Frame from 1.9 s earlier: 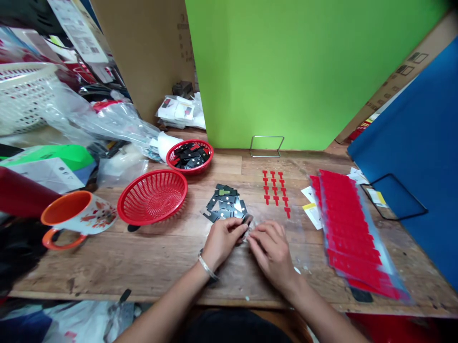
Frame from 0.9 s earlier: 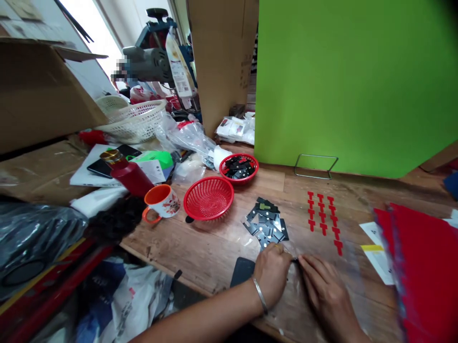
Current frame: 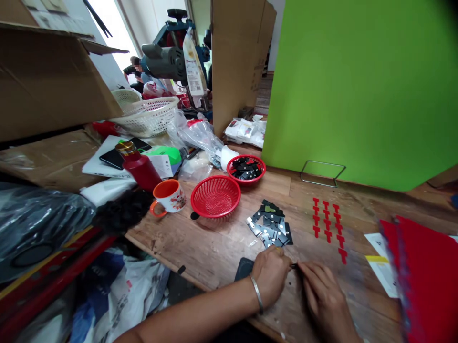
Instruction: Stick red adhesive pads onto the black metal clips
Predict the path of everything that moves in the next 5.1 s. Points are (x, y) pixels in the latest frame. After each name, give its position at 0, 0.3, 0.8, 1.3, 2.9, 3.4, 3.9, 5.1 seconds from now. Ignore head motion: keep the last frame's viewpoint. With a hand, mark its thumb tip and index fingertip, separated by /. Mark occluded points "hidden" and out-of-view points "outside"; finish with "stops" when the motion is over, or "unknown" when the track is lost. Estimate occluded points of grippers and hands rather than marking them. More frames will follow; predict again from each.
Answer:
black metal clip: (293, 266) (298, 266) (301, 274) (303, 274) (328, 248) (327, 250) (324, 251) (316, 263)
red adhesive pad: (343, 255) (343, 255) (343, 255) (343, 255) (343, 255) (346, 261) (350, 268) (326, 266)
left hand: (292, 268)/(290, 272) (291, 266)/(290, 270) (296, 279)/(300, 280) (303, 281)/(303, 278) (331, 241)/(329, 240) (327, 239)/(331, 246) (329, 260)/(328, 252) (325, 276)/(325, 264)
right hand: (306, 281)/(297, 265) (312, 279)/(312, 258) (319, 277)/(319, 259) (321, 278)/(323, 260) (345, 257)/(342, 257) unknown

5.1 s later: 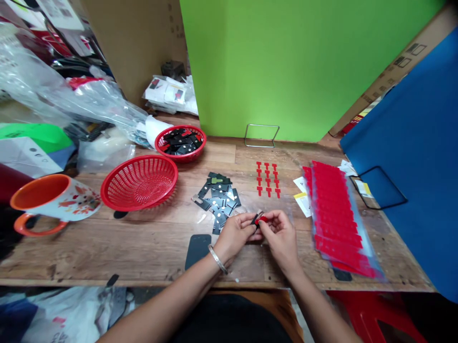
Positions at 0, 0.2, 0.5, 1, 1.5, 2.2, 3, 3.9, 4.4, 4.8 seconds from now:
black metal clip: (256, 219) (256, 219) (257, 219) (257, 218) (261, 220) (260, 220) (207, 161) hidden hidden hidden
red adhesive pad: (263, 219) (263, 219) (263, 219) (260, 219) (263, 216) (263, 216) (210, 157) hidden hidden hidden
black metal clip: hidden hidden hidden hidden hidden hidden hidden hidden (237, 185) (240, 197)
left hand: (263, 227)/(263, 217) (262, 227)/(264, 217) (263, 227)/(263, 217) (262, 223)/(263, 217) (266, 224)/(265, 219) (264, 223)/(266, 219) (214, 170)/(219, 165) (218, 182)/(215, 179) (234, 185)/(232, 183) (240, 190)/(238, 188)
right hand: (261, 221)/(267, 219) (261, 220)/(266, 218) (261, 220)/(265, 218) (263, 222)/(263, 221) (269, 216)/(269, 218) (269, 217)/(282, 204) (271, 215)/(264, 218) (267, 213)/(263, 219) (274, 191)/(269, 189) (271, 189)/(269, 187)

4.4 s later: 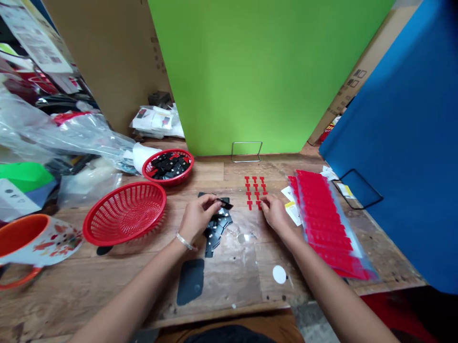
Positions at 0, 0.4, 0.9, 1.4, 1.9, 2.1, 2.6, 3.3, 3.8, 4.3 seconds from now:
black metal clip: (225, 204) (229, 216) (238, 204) (245, 202) (249, 214) (245, 229) (245, 237) stops
red adhesive pad: (258, 204) (258, 204) (259, 205) (258, 202) (261, 213) (252, 228) (249, 236) (249, 237) (247, 232) (248, 231)
left hand: (222, 205)/(220, 202) (228, 208)/(226, 207) (243, 206)/(241, 206) (249, 201)/(248, 200) (256, 221)/(252, 212) (252, 239)/(251, 228) (252, 249)/(252, 236) (253, 248)/(254, 236) (252, 239)/(254, 235) (255, 240)/(256, 234)
right hand: (263, 205)/(258, 204) (260, 203)/(258, 202) (260, 204)/(257, 205) (262, 203)/(262, 204) (260, 214)/(266, 213) (253, 229)/(259, 227) (250, 238)/(255, 234) (250, 238)/(254, 235) (254, 235)/(253, 236) (255, 231)/(255, 231)

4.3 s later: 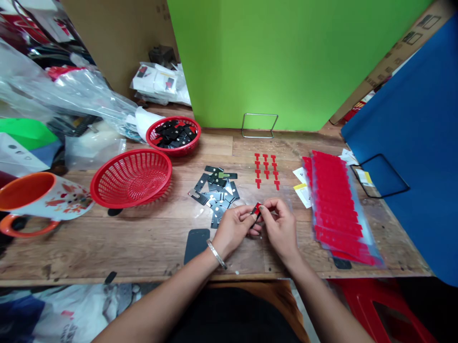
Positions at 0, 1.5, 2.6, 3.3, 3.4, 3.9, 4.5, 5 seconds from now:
black metal clip: hidden hidden (245, 211) (235, 196) (240, 190) (247, 170) (246, 175) (254, 192)
red adhesive pad: (258, 183) (258, 183) (258, 183) (258, 183) (258, 183) (258, 183) (260, 184) (264, 192)
right hand: (265, 208)/(264, 208) (261, 208)/(254, 212) (254, 209)/(251, 212) (260, 197)/(258, 196) (264, 187)/(260, 188) (261, 181)/(259, 180) (264, 183)/(265, 183) (263, 193)/(269, 192)

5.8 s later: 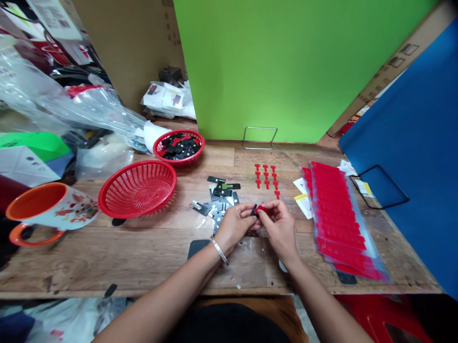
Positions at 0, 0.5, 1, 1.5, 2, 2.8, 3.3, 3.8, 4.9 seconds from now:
left hand: (262, 218)/(261, 208) (262, 218)/(261, 208) (262, 219)/(264, 207) (260, 213)/(261, 208) (264, 212)/(265, 208) (264, 214)/(265, 208) (265, 218)/(264, 216) (186, 140)/(184, 136) (241, 207)/(241, 201)
right hand: (261, 210)/(265, 208) (261, 210)/(265, 208) (262, 211)/(265, 209) (262, 212)/(261, 210) (267, 206)/(267, 207) (266, 206)/(271, 206) (262, 210)/(259, 213) (264, 213)/(257, 216) (252, 217)/(249, 214)

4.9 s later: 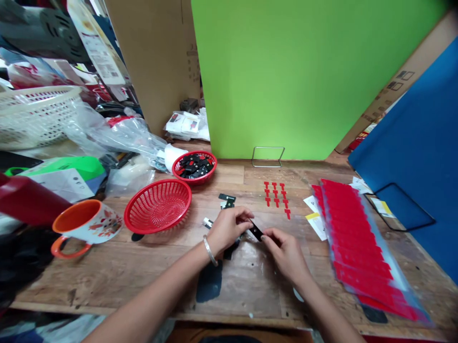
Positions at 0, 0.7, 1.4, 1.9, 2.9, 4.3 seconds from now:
black metal clip: (255, 231) (253, 242) (263, 219) (276, 201) (278, 201) (276, 215)
red adhesive pad: (288, 213) (288, 213) (288, 213) (287, 208) (303, 209) (281, 214)
left hand: (253, 225)/(253, 219) (249, 248)/(253, 247) (266, 226)/(263, 225) (279, 203)/(278, 202) (282, 204)/(280, 202) (282, 225)/(281, 214)
right hand: (264, 236)/(261, 232) (266, 250)/(256, 233) (295, 209)/(291, 208) (291, 210)/(287, 209) (298, 210)/(304, 210) (282, 216)/(286, 216)

